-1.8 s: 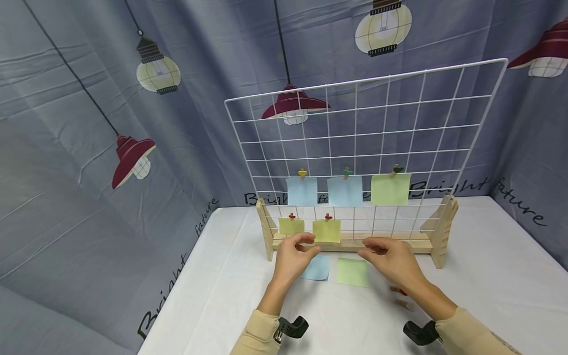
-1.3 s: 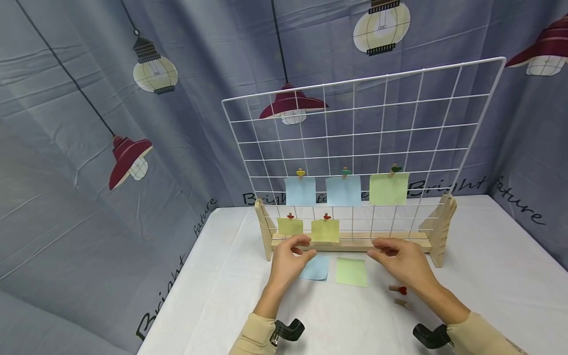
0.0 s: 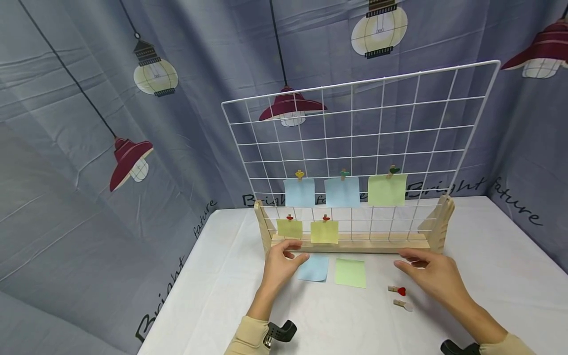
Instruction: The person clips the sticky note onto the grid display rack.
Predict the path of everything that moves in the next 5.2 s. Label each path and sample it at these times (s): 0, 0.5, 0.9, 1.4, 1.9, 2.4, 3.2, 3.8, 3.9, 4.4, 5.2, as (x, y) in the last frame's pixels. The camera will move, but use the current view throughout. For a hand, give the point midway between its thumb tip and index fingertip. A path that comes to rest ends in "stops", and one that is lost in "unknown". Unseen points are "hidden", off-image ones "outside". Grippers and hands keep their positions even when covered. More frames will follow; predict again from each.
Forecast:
left hand: (313, 250) (312, 252) (313, 256) (314, 258) (315, 263) (314, 263) (308, 262) (307, 260) (307, 260) (311, 258) (317, 258)
right hand: (405, 259) (409, 260) (412, 262) (412, 265) (411, 267) (411, 267) (408, 271) (407, 274) (407, 275) (406, 280) (406, 287)

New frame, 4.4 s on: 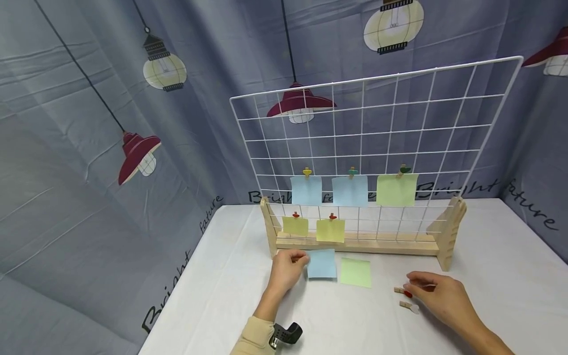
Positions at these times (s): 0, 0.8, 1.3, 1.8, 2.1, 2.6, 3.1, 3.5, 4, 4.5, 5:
light blue sticky note: (321, 263) (328, 264) (328, 264) (331, 266) (332, 266) (333, 265) (339, 266) (343, 266) (345, 265) (349, 264) (353, 261)
wooden clip with red heart: (403, 291) (402, 290) (402, 290) (402, 290) (402, 286) (403, 281) (402, 270) (401, 265) (398, 261) (396, 258) (393, 256)
left hand: (316, 257) (322, 257) (323, 257) (325, 259) (326, 258) (327, 257) (333, 257) (338, 258) (340, 257) (343, 255) (347, 250)
right hand: (413, 282) (413, 290) (413, 292) (413, 293) (414, 289) (415, 282) (409, 272) (408, 262) (406, 258) (405, 256) (403, 253)

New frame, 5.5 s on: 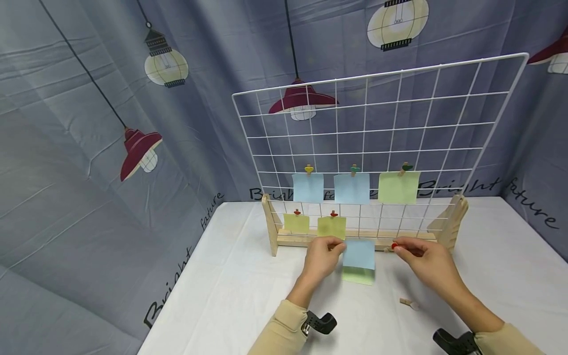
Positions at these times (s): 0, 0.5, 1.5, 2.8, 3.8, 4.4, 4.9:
light blue sticky note: (359, 253) (366, 249) (369, 238) (370, 232) stops
wooden clip with red heart: (392, 247) (389, 240) (382, 227) (374, 218) stops
left hand: (353, 244) (359, 240) (362, 229) (363, 224) (364, 222) (362, 224) (360, 226)
right hand: (401, 245) (398, 238) (394, 224) (383, 216) stops

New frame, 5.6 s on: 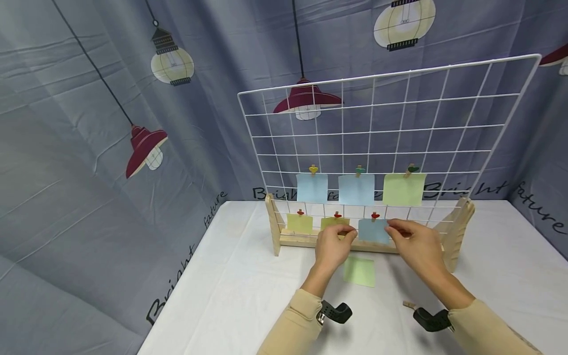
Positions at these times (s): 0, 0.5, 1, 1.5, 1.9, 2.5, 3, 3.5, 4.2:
left hand: (364, 231) (363, 234) (356, 236) (350, 240) (345, 244) (346, 251) (348, 255) (353, 255) (355, 261)
right hand: (394, 225) (398, 233) (402, 241) (408, 252) (414, 261) (417, 270) (416, 274) (420, 282) (420, 291)

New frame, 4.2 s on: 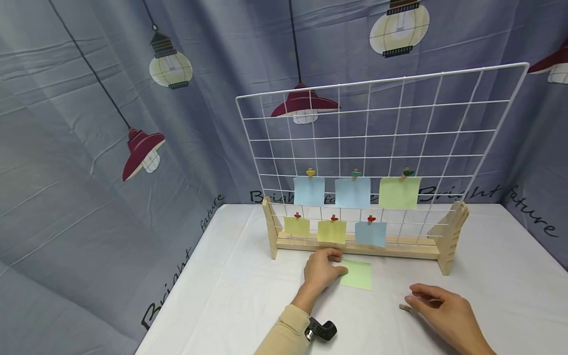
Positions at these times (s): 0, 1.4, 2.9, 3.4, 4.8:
light green sticky note: (356, 275) (356, 275) (357, 275) (356, 268) (362, 256)
left hand: (352, 263) (351, 268) (352, 266) (351, 260) (356, 247)
right hand: (416, 293) (414, 305) stops

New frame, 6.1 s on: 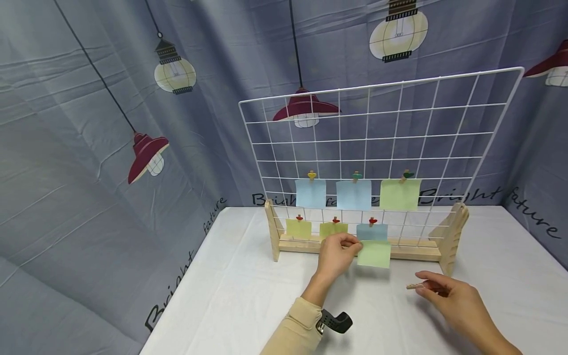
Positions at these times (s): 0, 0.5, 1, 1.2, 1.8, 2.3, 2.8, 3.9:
light green sticky note: (375, 254) (381, 253) (390, 254) (392, 254) (401, 249) (406, 247) (409, 242) (412, 242)
wooden clip with pale decoration: (414, 286) (416, 277) (414, 266) (414, 262) (414, 249) (414, 240) (415, 234) (419, 227)
left hand: (368, 244) (376, 243) (385, 243) (387, 243) (395, 238) (401, 236) (404, 232) (405, 231)
right hand: (424, 283) (427, 276) (426, 264) (426, 259) (427, 247) (428, 236) (430, 230) (431, 224)

